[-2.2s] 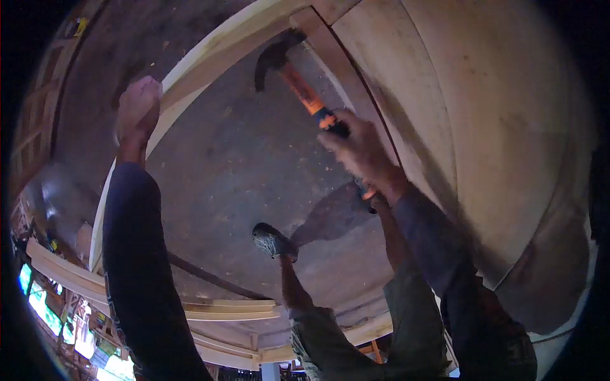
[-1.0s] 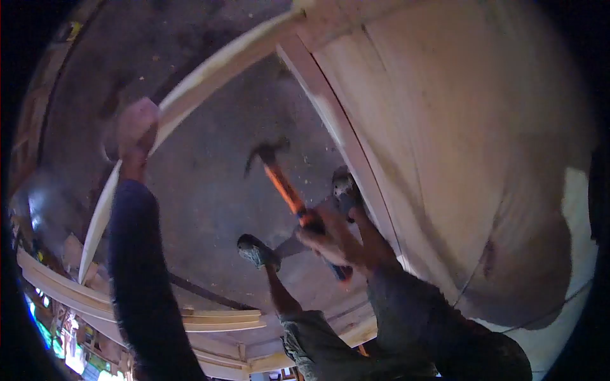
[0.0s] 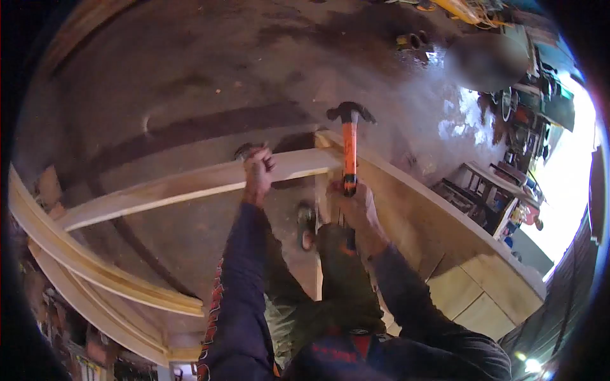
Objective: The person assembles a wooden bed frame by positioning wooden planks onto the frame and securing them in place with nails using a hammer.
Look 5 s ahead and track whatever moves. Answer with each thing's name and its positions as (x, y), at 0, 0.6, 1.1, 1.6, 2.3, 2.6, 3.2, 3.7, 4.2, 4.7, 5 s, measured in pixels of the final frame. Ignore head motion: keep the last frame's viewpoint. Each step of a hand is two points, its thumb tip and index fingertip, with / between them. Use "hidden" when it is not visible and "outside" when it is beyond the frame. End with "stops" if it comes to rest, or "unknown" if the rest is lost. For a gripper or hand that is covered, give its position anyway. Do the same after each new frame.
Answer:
claw hammer with orange and black handle: (350, 160) (312, 103) (342, 99) (353, 118) (347, 129) (348, 119) (350, 120) (353, 133) (350, 140) (357, 110) (374, 71)
left hand: (265, 152)/(265, 152) (288, 124)/(288, 115) (331, 115)/(331, 120) (339, 140)/(333, 144) (334, 144)/(333, 143) (334, 145)/(333, 144) (335, 146)/(332, 145) (267, 160)/(262, 158) (271, 162)/(265, 160) stops
right hand: (329, 191)/(336, 187) (317, 133)/(320, 127) (340, 120)/(344, 119) (354, 132)/(355, 125) (353, 137)/(350, 121) (352, 133)/(351, 116) (356, 131)/(355, 116) (357, 140)/(356, 128) (358, 137)/(357, 130) (366, 118)/(363, 104) (370, 100)/(368, 86)

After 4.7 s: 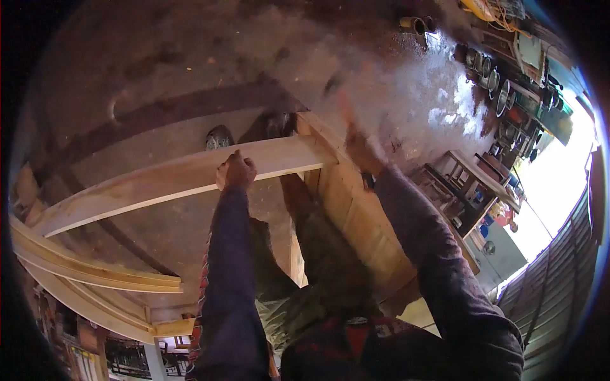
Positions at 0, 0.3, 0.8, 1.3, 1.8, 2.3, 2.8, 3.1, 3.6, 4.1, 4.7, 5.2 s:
claw hammer with orange and black handle: (347, 114) (374, 65) (350, 84) (340, 108) (341, 121) (336, 139) (331, 88) (322, 96) (336, 98) (353, 110) (339, 111) (362, 68)
left hand: (246, 161)/(239, 152) (247, 160)/(241, 156) (246, 159)/(240, 152) (247, 160)/(237, 151) (247, 164)/(240, 154) (245, 158)/(236, 153) (300, 112)/(300, 104) (317, 117)/(308, 104) (330, 127)/(331, 119) (315, 133)/(311, 134) (316, 135)/(310, 135) (300, 139)/(292, 124)
right hand: (357, 126)/(356, 108) (364, 99)/(363, 81) (351, 104)/(349, 83) (345, 121)/(340, 110) (346, 130)/(339, 115) (346, 151)/(336, 133) (327, 121)/(333, 120) (325, 130)/(331, 123) (339, 122)/(340, 117) (357, 128)/(361, 127) (349, 123)/(341, 104) (364, 90)/(366, 65)

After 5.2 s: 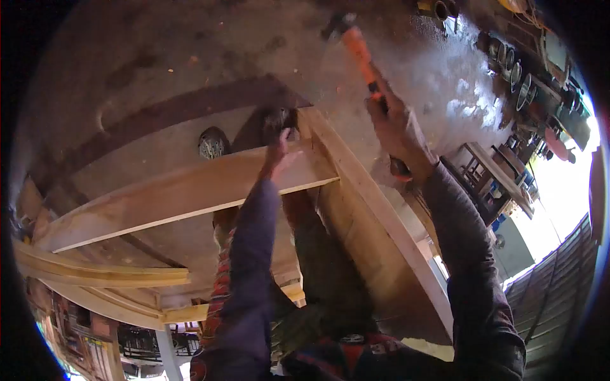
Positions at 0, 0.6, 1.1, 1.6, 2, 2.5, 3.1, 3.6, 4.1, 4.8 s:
claw hammer with orange and black handle: (369, 74) (382, 70) (387, 44) (391, 34) (362, 66) (342, 84) (349, 72) (334, 96) (332, 168) (335, 312)
left hand: (296, 150)/(287, 132) (209, 189)/(204, 183) (212, 186)/(205, 181) (213, 187)/(207, 183) (212, 184)/(207, 180) (208, 191)/(202, 185) (214, 185)/(205, 176) (212, 186)/(206, 178) (214, 186)/(207, 174) (173, 285)/(170, 282)
right hand: (371, 106)/(375, 70) (361, 113)/(362, 94) (363, 96)/(365, 75) (365, 93)/(369, 69) (361, 104)/(360, 82) (345, 107)/(344, 94) (340, 109)/(342, 104) (333, 132)/(333, 113) (332, 193)/(329, 184) (329, 324)/(332, 321)

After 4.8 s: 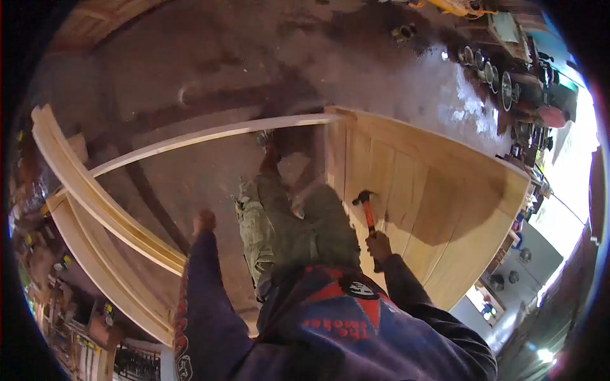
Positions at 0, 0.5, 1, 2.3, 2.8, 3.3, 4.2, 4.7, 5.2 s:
claw hammer with orange and black handle: (370, 221) (339, 280) hidden hidden (247, 331) (249, 325) outside outside outside
long pale wooden plank: (95, 198) (95, 198) (95, 198) (95, 198) (95, 198) (159, 247) outside outside outside
left hand: (213, 214)/(210, 212) (244, 270)/(241, 267) (231, 309)/(231, 303) (223, 352)/(220, 349) (213, 307)/(203, 304) (216, 295)/(213, 294) outside outside outside
right hand: (366, 237)/(368, 237) (333, 292)/(336, 291) (306, 322)/(308, 322) (293, 340)/(294, 339) (251, 338)/(253, 338) (250, 333)/(255, 334) outside outside outside

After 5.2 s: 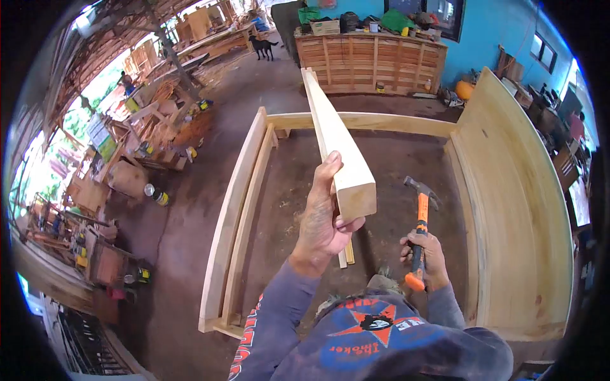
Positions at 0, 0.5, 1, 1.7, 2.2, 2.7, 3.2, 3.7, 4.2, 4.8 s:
claw hammer with orange and black handle: (421, 223) (419, 225) (401, 218) (368, 178) (375, 187) (393, 228) (403, 243) (400, 247) (404, 255) (410, 254)
long pale wooden plank: (327, 129) (320, 119) (327, 161) (349, 154) (361, 162) (384, 199) (392, 223) (390, 227) (387, 226) (383, 233)
left hand: (329, 154)/(352, 162) (306, 136)/(337, 145) (343, 256)/(347, 257) (384, 278)/(360, 281) (406, 292)/(388, 295) (407, 334)/(392, 333) (411, 351)/(392, 345) (406, 352)/(386, 349) (397, 352)/(381, 353) (390, 351)/(377, 350)
right hand: (412, 234)/(410, 236) (410, 237)/(410, 238) (394, 238)/(397, 237) (361, 173)/(360, 180) (367, 175)/(369, 179) (385, 216)/(387, 222) (394, 231)/(397, 236) (392, 234)/(389, 239) (394, 253)/(393, 257) (404, 262)/(406, 264)

